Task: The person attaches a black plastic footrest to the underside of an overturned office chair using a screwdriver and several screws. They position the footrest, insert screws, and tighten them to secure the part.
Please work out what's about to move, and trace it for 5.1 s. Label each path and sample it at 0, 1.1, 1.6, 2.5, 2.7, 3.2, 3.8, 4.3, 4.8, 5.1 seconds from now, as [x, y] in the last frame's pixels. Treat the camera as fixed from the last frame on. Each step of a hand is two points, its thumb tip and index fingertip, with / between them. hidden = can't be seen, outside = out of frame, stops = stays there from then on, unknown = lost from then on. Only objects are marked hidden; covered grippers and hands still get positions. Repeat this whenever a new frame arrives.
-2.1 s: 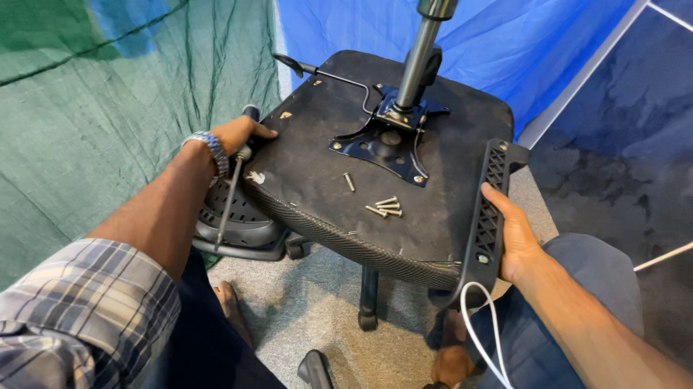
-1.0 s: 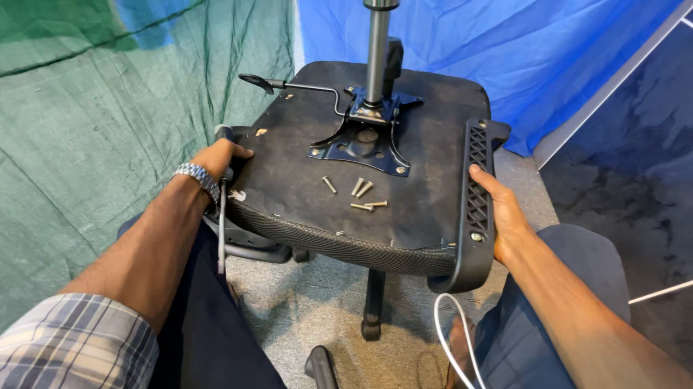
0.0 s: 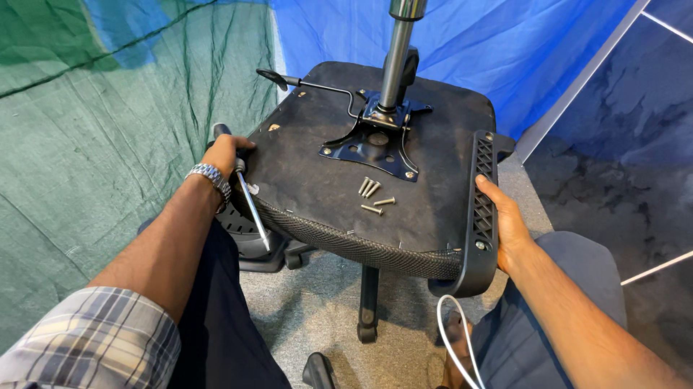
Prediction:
black and grey screwdriver: [238, 173] [429, 139] [588, 143] [590, 149] [589, 146] [587, 155] [586, 148] [589, 150] [585, 151] [581, 150]
left hand: [249, 141]/[248, 151] [472, 90]/[454, 102] [629, 125]/[630, 48] [616, 142]/[608, 118] [617, 139]/[613, 122] [613, 148]/[608, 88] [621, 121]/[621, 34] [632, 120]/[640, 31] [624, 134]/[611, 66] [626, 120]/[622, 85]
right hand: [481, 180]/[462, 191] [536, 147]/[536, 123] [659, 81]/outside [643, 92]/outside [645, 89]/outside [689, 78]/outside [672, 75]/[685, 67] [657, 79]/[692, 67] [671, 74]/[691, 68] [679, 68]/[683, 69]

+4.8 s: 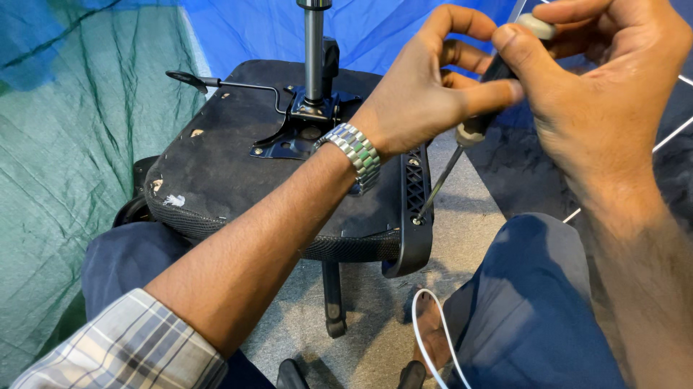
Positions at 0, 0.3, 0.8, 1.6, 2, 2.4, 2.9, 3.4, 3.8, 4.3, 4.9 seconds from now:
black and grey screwdriver: [480, 119] [476, 118] [467, 123] [462, 122] [460, 120] [467, 119] [464, 124] [463, 129] [463, 129] [472, 130] [475, 127]
left hand: [506, 101]/[492, 42] [506, 88]/[501, 58] [505, 94]/[482, 49] [494, 100]/[460, 58] [493, 90]/[464, 60] [488, 84]/[467, 42] [497, 97]/[455, 75] [503, 106]/[472, 51] [498, 102]/[475, 74] [498, 98]/[462, 37] [510, 102]/[483, 78]
right hand: [530, 44]/[544, 38] [534, 39]/[537, 39] [502, 40]/[519, 34] [498, 48]/[511, 45] [502, 44]/[513, 30] [500, 30]/[514, 29] [499, 45]/[512, 35] [507, 56]/[516, 47] [507, 60]/[513, 54] [517, 65]/[519, 55] [512, 60]/[519, 65]

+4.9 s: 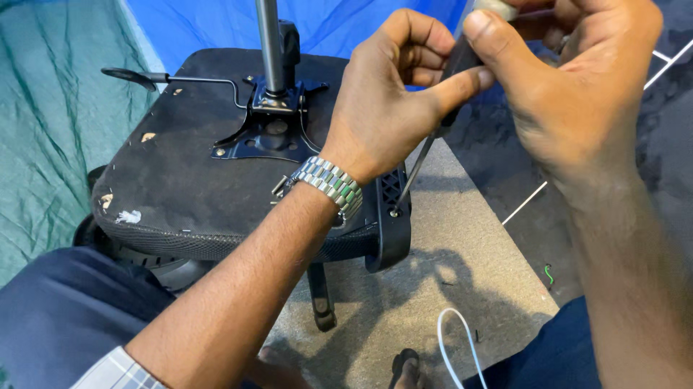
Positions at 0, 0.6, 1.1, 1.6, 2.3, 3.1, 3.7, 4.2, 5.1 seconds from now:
black and grey screwdriver: [448, 108] [451, 105] [459, 89] [458, 100] [451, 98] [453, 111] [436, 104] [435, 103] [430, 98]
left hand: [482, 77]/[451, 52] [470, 78]/[434, 38] [493, 82]/[467, 53] [493, 95]/[448, 60] [489, 93]/[443, 53] [473, 75]/[452, 13] [475, 94]/[427, 55] [466, 96]/[425, 62] [453, 99]/[425, 66]
right hand: [481, 30]/[489, 35] [494, 28]/[502, 18] [474, 13]/[501, 10] [474, 13]/[504, 11] [472, 39]/[501, 13] [473, 21]/[507, 5] [470, 45]/[480, 3] [454, 48]/[476, 9] [448, 66]/[460, 37]

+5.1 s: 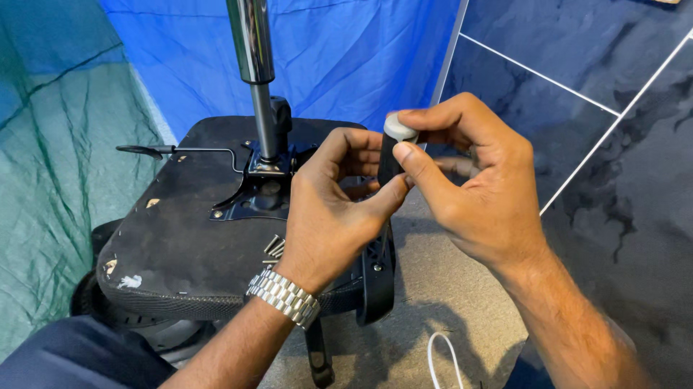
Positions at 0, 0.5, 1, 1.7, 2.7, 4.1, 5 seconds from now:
black and grey screwdriver: [390, 178] [387, 180] [399, 183] [404, 173] [407, 178] [398, 176] [409, 178]
left hand: [410, 178]/[385, 150] [416, 176]/[369, 167] [429, 181]/[395, 154] [427, 173]/[395, 150] [423, 170]/[419, 126] [423, 179]/[397, 139] [413, 161]/[413, 127]
right hand: [402, 154]/[409, 131] [402, 148]/[401, 122] [409, 145]/[431, 122] [409, 133]/[431, 117] [414, 136]/[435, 113] [406, 140]/[425, 121] [409, 124]/[433, 109]

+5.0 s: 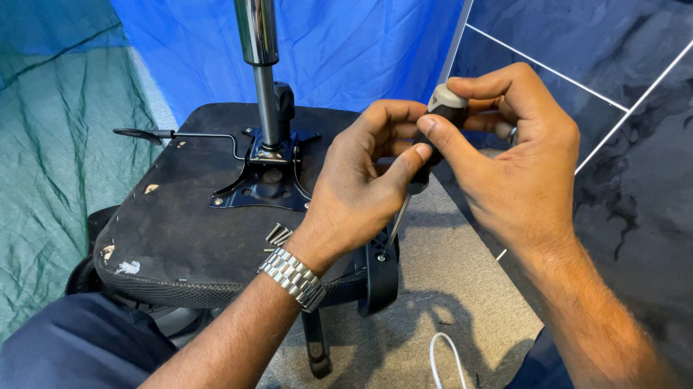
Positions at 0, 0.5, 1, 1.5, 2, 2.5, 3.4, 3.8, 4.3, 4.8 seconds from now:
black and grey screwdriver: [422, 168] [423, 169] [422, 169] [410, 169] [413, 166] [408, 162] [415, 167] stops
left hand: [427, 151]/[428, 116] [423, 150]/[430, 114] [424, 150]/[430, 115] [434, 163]/[408, 129] [435, 162]/[398, 87] [437, 161]/[392, 100] [430, 158]/[423, 120] [432, 159]/[423, 120] [431, 161]/[424, 119] [434, 164]/[415, 115]
right hand: [425, 111]/[452, 96] [428, 115]/[452, 94] [429, 114]/[452, 94] [408, 134]/[431, 105] [409, 124]/[440, 101] [420, 126]/[433, 96] [427, 119]/[435, 87] stops

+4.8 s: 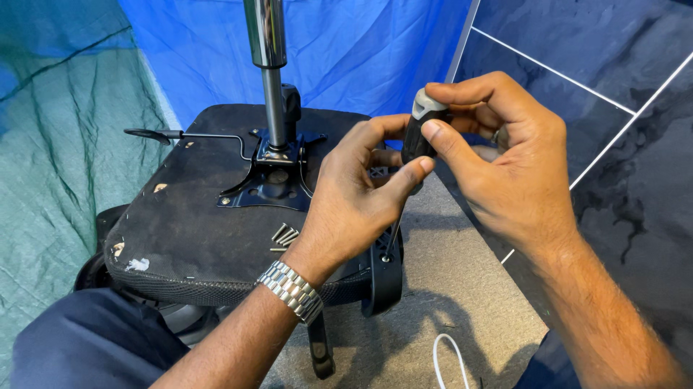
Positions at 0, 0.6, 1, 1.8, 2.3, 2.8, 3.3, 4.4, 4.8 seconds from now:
left hand: [433, 168]/[414, 120] [427, 160]/[393, 96] [434, 165]/[398, 100] [440, 168]/[430, 142] [441, 171]/[402, 155] [437, 170]/[426, 146] [444, 172]/[415, 147] stops
right hand: [427, 122]/[430, 94] [420, 128]/[433, 107] [415, 118]/[442, 103] [423, 120]/[449, 103] [429, 133]/[436, 105] [421, 129]/[445, 106] [428, 124]/[442, 102] stops

